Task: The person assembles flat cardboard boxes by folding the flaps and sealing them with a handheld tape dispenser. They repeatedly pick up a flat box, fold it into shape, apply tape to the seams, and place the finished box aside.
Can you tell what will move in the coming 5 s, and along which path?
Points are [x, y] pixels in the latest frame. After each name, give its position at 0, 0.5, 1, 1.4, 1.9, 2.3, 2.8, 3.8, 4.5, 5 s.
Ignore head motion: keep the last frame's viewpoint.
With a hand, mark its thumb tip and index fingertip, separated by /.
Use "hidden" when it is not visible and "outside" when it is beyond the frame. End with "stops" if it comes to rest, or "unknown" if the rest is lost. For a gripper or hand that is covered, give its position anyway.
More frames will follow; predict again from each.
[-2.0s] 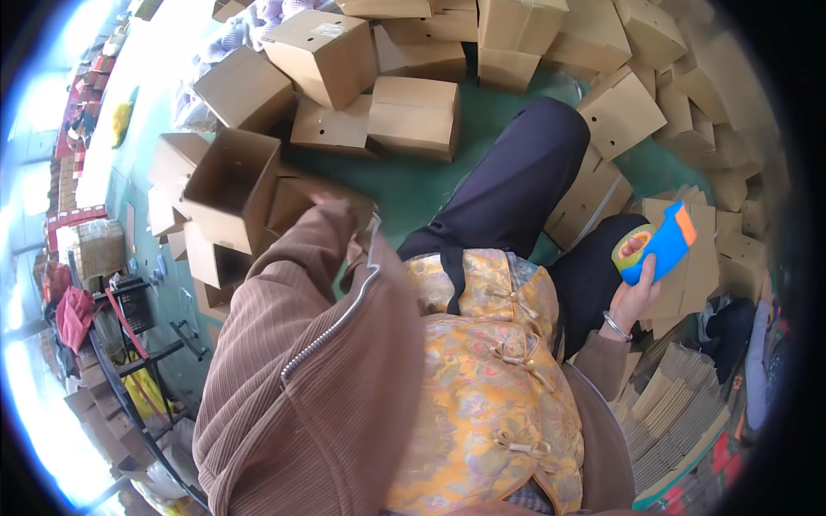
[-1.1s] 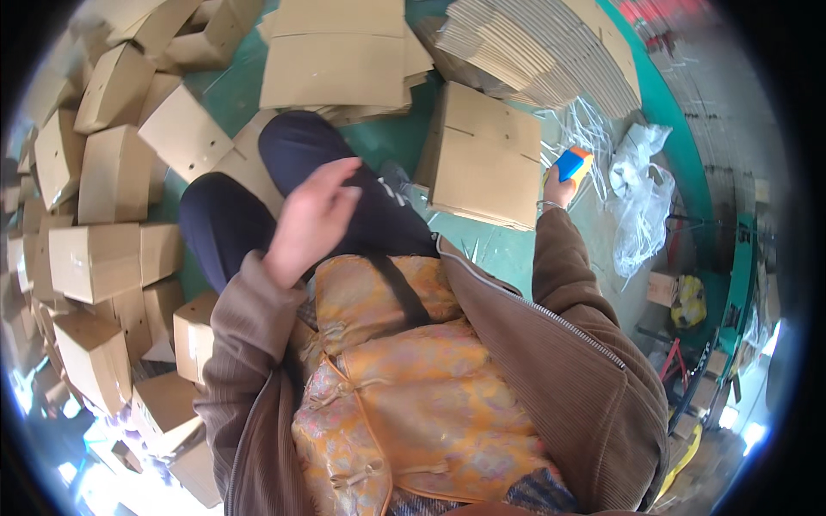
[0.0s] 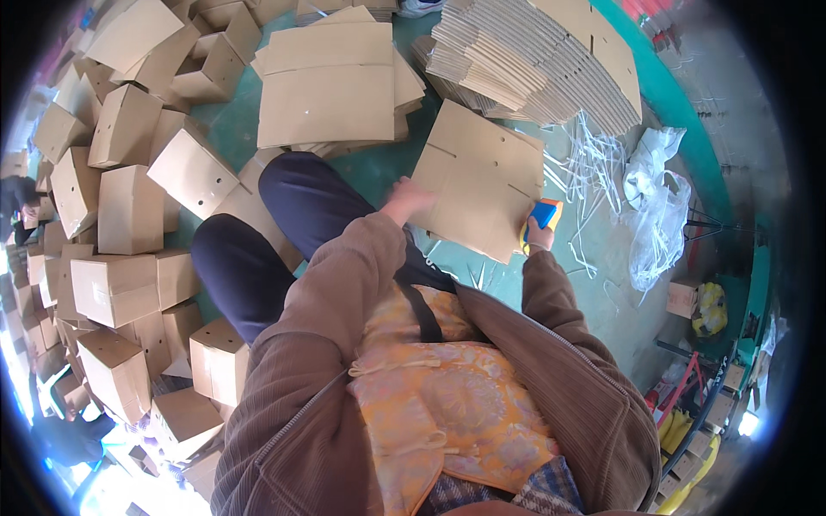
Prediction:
blue and orange tape dispenser: [542, 219] [542, 230] [402, 73] [282, 196] [266, 182] [262, 143] [264, 155] [225, 218] [255, 199] [295, 93]
brown cardboard box: [478, 181] [490, 181] [301, 177] [247, 242] [253, 238] [236, 228] [234, 218] [231, 214] [232, 225] [249, 202]
left hand: [431, 191]/[410, 183] [449, 218]/[441, 210] [279, 251]/[264, 235] [293, 240]/[253, 209] [282, 235]/[250, 221] [223, 253]/[189, 229] [194, 217]/[183, 194] [190, 204]/[185, 185] [214, 176]/[214, 155] [261, 223]/[256, 211]
right hand: [529, 217]/[536, 226] [539, 211]/[533, 211] [396, 124]/[389, 115] [265, 210]/[281, 211] [255, 201]/[266, 198] [275, 174]/[288, 163] [274, 182]/[247, 140] [237, 243]/[243, 241] [257, 220]/[260, 219] [299, 72]/[290, 83]

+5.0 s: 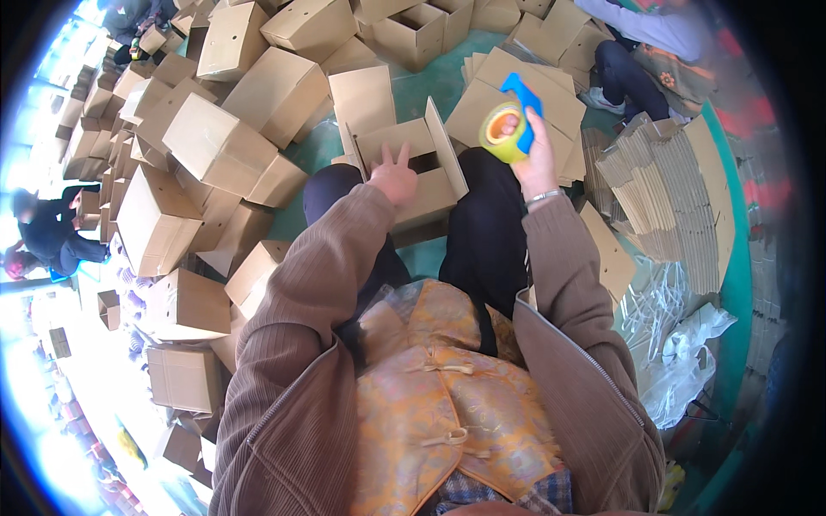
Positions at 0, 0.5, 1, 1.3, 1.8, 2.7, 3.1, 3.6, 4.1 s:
blue and orange tape dispenser: [512, 120] [431, 135] [432, 133] [432, 134] [429, 138] [413, 173] [412, 174] [415, 181] [420, 190]
left hand: [403, 194]/[400, 181] [369, 132]/[361, 108] [405, 135]/[389, 118] [406, 162]/[389, 119] [402, 154]/[393, 124] [408, 115]/[407, 142] [406, 133]/[407, 145] [386, 98]/[381, 106] [398, 126]/[392, 134]
right hand: [526, 108]/[513, 109] [429, 124]/[425, 134] [434, 126]/[427, 139] [434, 126]/[427, 137] [428, 134]/[423, 144] [410, 191]/[409, 195] [409, 195]/[407, 198] [413, 199]/[413, 205] [417, 206]/[415, 214]

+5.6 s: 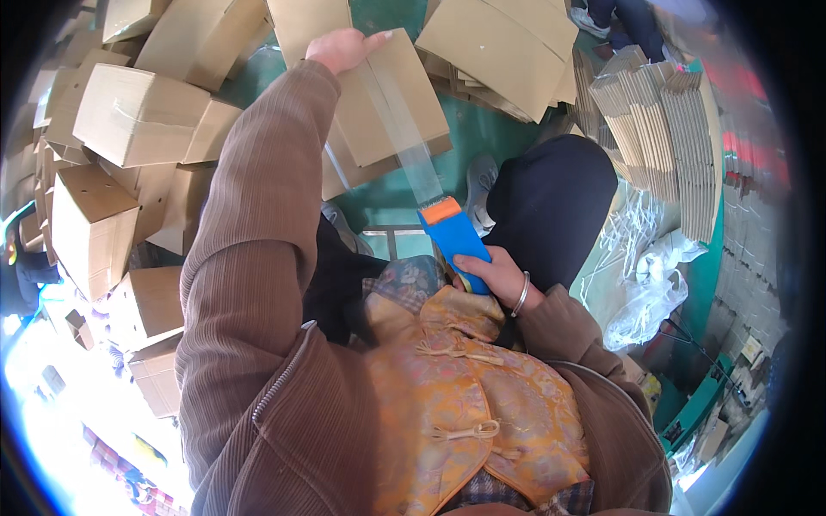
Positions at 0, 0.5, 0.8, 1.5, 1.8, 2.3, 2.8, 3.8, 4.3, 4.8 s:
blue and orange tape dispenser: [454, 241] [402, 185] [408, 184] [438, 54] [111, 422] [540, 114] [594, 260] [585, 264] [647, 182] [484, 82]
brown cardboard box: [385, 103] [383, 104] [375, 98] [306, 93] [146, 460] [205, 492] hidden hidden hidden hidden
brown cardboard box: [580, 184] [580, 184] [580, 184] [580, 184] [580, 184] [580, 184] [575, 203] [563, 196] [537, 119] [411, 104]
left hand: [392, 36]/[361, 52] [394, 38]/[367, 23] [426, 143]/[415, 93] [332, 129]/[272, 105] [185, 413]/[168, 386] [245, 254]/[262, 242] [550, 217]/[547, 192] [541, 202]/[535, 185] [423, 156]/[425, 134] [453, 150]/[406, 97]
right hand: [456, 258]/[456, 270] [384, 153]/[386, 158] [392, 163]/[395, 164] [426, 70]/[428, 76] [177, 432]/[154, 420] [530, 145]/[514, 126] [584, 251]/[583, 261] [576, 263]/[575, 267] [641, 196]/[627, 171] [454, 113]/[466, 114]

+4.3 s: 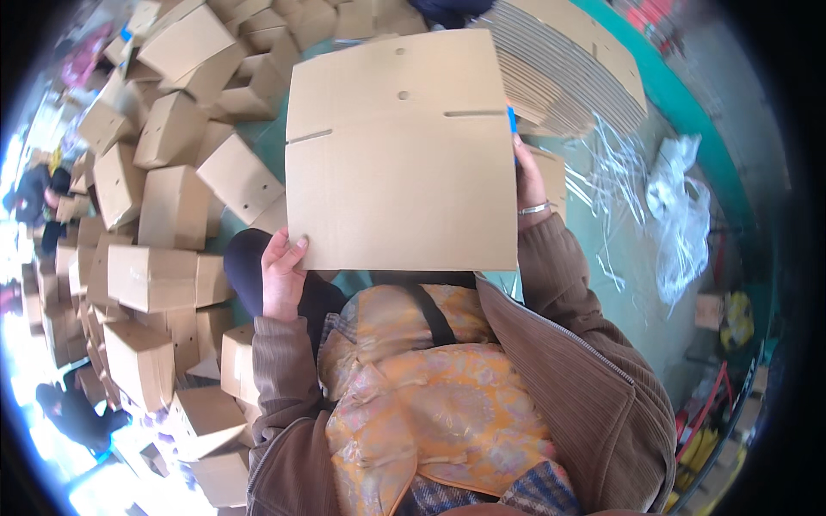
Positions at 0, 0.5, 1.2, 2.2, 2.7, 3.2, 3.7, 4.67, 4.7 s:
blue and orange tape dispenser: [512, 124] [324, 163] [311, 169] [315, 151] [270, 207] [271, 198] [271, 191] [329, 108] [330, 103]
brown cardboard box: [400, 155] [297, 218] [299, 225] [280, 213] [279, 223] [276, 221] [283, 218] [293, 217] [292, 217]
left hand: [303, 239]/[304, 223] [339, 222]/[302, 202] [308, 237]/[286, 220] [245, 207]/[234, 188] [250, 206]/[236, 189] [240, 201]/[237, 190] [237, 204]/[230, 188] [310, 240]/[278, 205] [309, 240]/[277, 204]
right hand: [514, 141]/[491, 132] [318, 198]/[332, 192] [302, 188]/[317, 185] [322, 178]/[313, 142] [275, 231]/[279, 229] [273, 229]/[290, 214] [275, 222]/[287, 204] [339, 96]/[329, 102] [341, 84]/[331, 90]

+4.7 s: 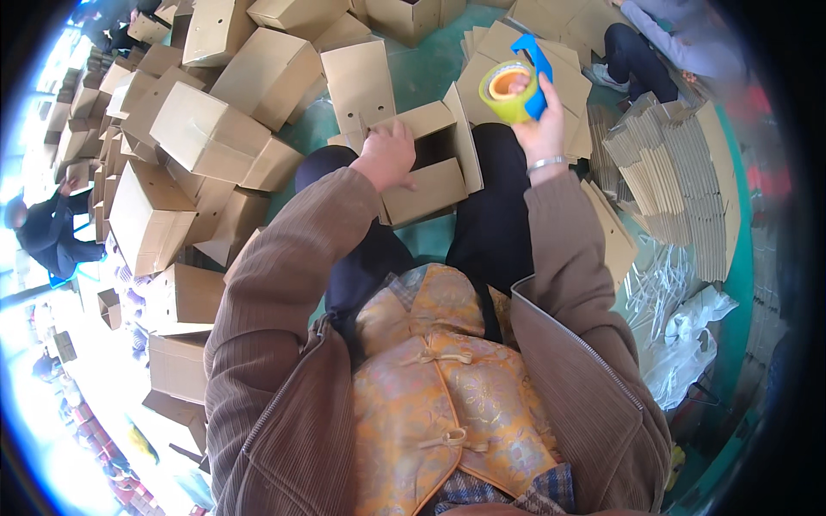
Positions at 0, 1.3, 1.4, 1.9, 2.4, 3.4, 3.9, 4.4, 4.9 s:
blue and orange tape dispenser: [519, 84] [430, 87] [431, 87] [449, 115] [422, 166] [423, 170] stops
left hand: [409, 188]/[396, 135] [407, 127]/[402, 112] [409, 134]/[403, 110] [411, 148]/[401, 113] [397, 111]/[397, 111] [417, 133]/[418, 137] [400, 85]/[396, 89] [399, 103]/[393, 106] [408, 134]/[410, 135]
right hand: [542, 77]/[527, 74] [424, 93]/[418, 98] [425, 93]/[418, 98] [450, 119]/[438, 123] [419, 182]/[417, 188] [419, 194]/[419, 197] [423, 188]/[423, 199] stops

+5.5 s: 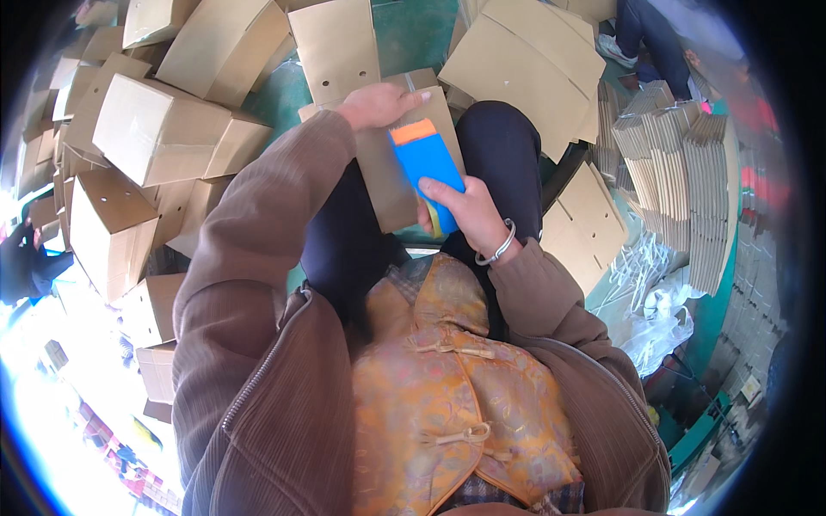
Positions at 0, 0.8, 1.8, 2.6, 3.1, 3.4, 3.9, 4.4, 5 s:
blue and orange tape dispenser: [427, 174] [458, 304] [451, 223] [467, 108] [451, 156] [453, 162] [450, 166] [445, 154] [199, 349]
brown cardboard box: [403, 160] [418, 164] [412, 169] [323, 217] [375, 154] [378, 150] [384, 139] [257, 218] [207, 497]
left hand: [430, 96]/[402, 102] [433, 84]/[404, 92] [436, 204]/[436, 146] [355, 203]/[326, 154] [373, 153]/[346, 122] [380, 185]/[338, 138] [379, 184]/[342, 149] [324, 178]/[263, 159] [227, 370]/[224, 364]
right hand: [423, 183]/[422, 196] [458, 317]/[456, 327] [433, 216]/[436, 211] [450, 120]/[450, 119] [419, 151]/[435, 153] [423, 147]/[434, 148] [422, 154]/[434, 158] [419, 135]/[424, 140] [215, 367]/[209, 341]

